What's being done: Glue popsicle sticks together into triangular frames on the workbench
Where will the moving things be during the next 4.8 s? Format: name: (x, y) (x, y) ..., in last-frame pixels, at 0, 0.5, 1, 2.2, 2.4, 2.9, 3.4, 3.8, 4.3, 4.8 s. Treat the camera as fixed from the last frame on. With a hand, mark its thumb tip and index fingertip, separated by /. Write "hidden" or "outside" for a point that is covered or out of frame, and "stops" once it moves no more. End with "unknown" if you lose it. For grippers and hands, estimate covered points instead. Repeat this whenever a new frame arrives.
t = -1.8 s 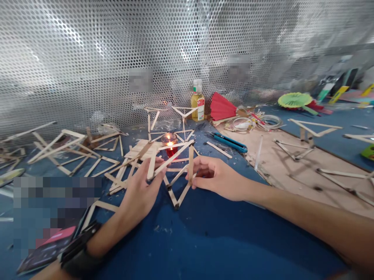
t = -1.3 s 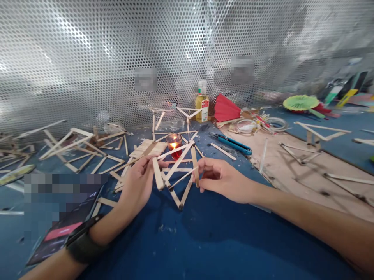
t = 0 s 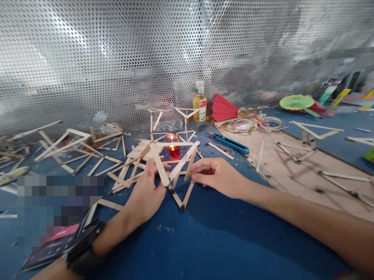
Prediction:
left hand: (167, 174)/(169, 162) (166, 176)/(156, 163) (166, 191)/(164, 184) (155, 185)/(152, 180) (165, 203)/(164, 206) (171, 210)/(177, 202) (172, 212)/(177, 208) (171, 214)/(178, 204) (165, 206)/(173, 194) (168, 201)/(161, 213)
right hand: (192, 180)/(187, 177) (192, 179)/(187, 177) (189, 175)/(184, 178) (194, 171)/(197, 184) (194, 170)/(197, 183) (192, 171)/(198, 186) (192, 174)/(197, 189) (192, 175)/(196, 190) (191, 177)/(197, 191) (190, 176)/(195, 188)

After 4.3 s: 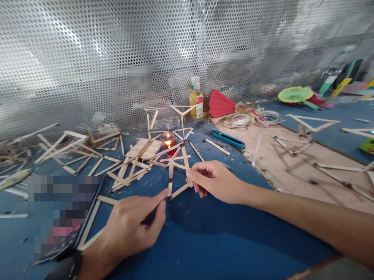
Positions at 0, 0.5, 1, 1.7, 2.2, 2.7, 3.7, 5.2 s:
left hand: (161, 202)/(170, 191) (165, 198)/(159, 209) (168, 201)/(168, 195) (169, 201)/(173, 193) stops
right hand: (186, 174)/(192, 187) (186, 173)/(190, 184) (189, 172)/(189, 177) (189, 173)/(187, 174) (188, 173)/(188, 174) (187, 178)/(186, 173) (186, 176)/(184, 170) (185, 173)/(186, 170)

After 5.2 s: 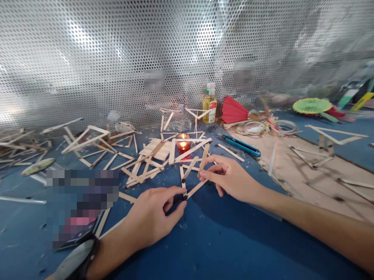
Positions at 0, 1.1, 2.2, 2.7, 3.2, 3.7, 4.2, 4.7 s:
two-tier popsicle stick triangle frame: (191, 164) (192, 165) (183, 167) (188, 163) stops
left hand: (183, 202)/(187, 194) (175, 197)/(185, 183) (182, 196)/(180, 204) (172, 193)/(170, 190) (172, 190)/(171, 190) (170, 187)/(171, 187) stops
right hand: (201, 174)/(201, 172) (209, 184)/(226, 191) (201, 199)/(196, 178) (205, 189)/(201, 175) (205, 189)/(199, 177) (205, 196)/(190, 171) (203, 197)/(190, 174) (204, 188)/(198, 180)

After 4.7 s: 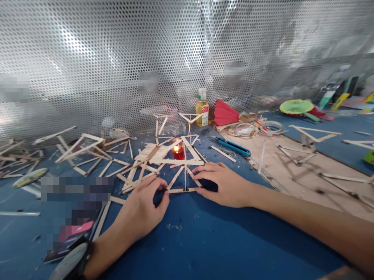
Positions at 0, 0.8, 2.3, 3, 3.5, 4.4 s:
two-tier popsicle stick triangle frame: (184, 165) (186, 162) (196, 143) (222, 95) (185, 101) (189, 105)
left hand: (166, 191)/(166, 190) (167, 188)/(167, 189) (167, 184)/(164, 173) (176, 198)/(178, 201) (173, 201)/(178, 203) (174, 200)/(178, 206)
right hand: (198, 190)/(192, 182) (200, 189)/(198, 192) (202, 161)/(201, 174) (218, 122)/(223, 131) (194, 114)/(199, 115) (195, 116)/(194, 119)

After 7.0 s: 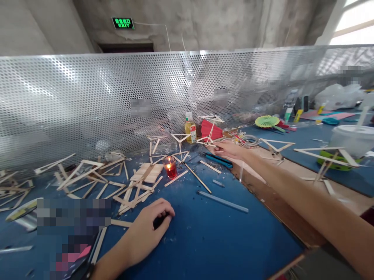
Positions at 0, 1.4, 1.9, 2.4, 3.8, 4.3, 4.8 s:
two-tier popsicle stick triangle frame: (210, 132) (202, 142) stops
teal utility knife: (217, 160) (214, 165) (213, 165) (205, 165) (210, 162) (207, 162) (217, 164)
left hand: (171, 214)/(174, 220) (171, 215)/(174, 221) (171, 214)/(174, 220) (170, 215)/(176, 220) (168, 205)/(154, 225) (165, 205)/(150, 227) (150, 197)/(155, 195)
right hand: (211, 145)/(212, 147) (208, 150)/(212, 152) (219, 153)/(224, 156) (209, 165)/(210, 163) (208, 159)/(215, 170) (209, 161)/(222, 174) (200, 180)/(192, 178)

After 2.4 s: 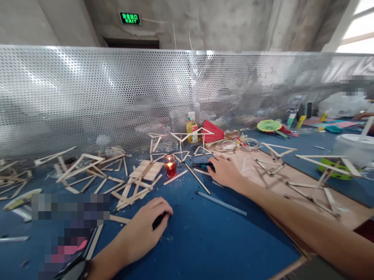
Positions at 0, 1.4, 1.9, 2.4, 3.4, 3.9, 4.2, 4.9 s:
popsicle stick triangle frame: (133, 189) (133, 189) (133, 189) (131, 187) (159, 202) (177, 211) (174, 211) (177, 200)
teal utility knife: (205, 166) (210, 163) (207, 163) (217, 166) stops
left hand: (168, 214)/(173, 219) (166, 204)/(151, 223) (164, 204)/(147, 225) (149, 195)/(153, 193) unknown
right hand: (209, 167)/(210, 164) (208, 160)/(215, 171) (209, 163)/(222, 175) (199, 181)/(192, 178) (191, 198)/(183, 188) (183, 203)/(177, 201) (187, 213)/(193, 220) (194, 197)/(208, 201)

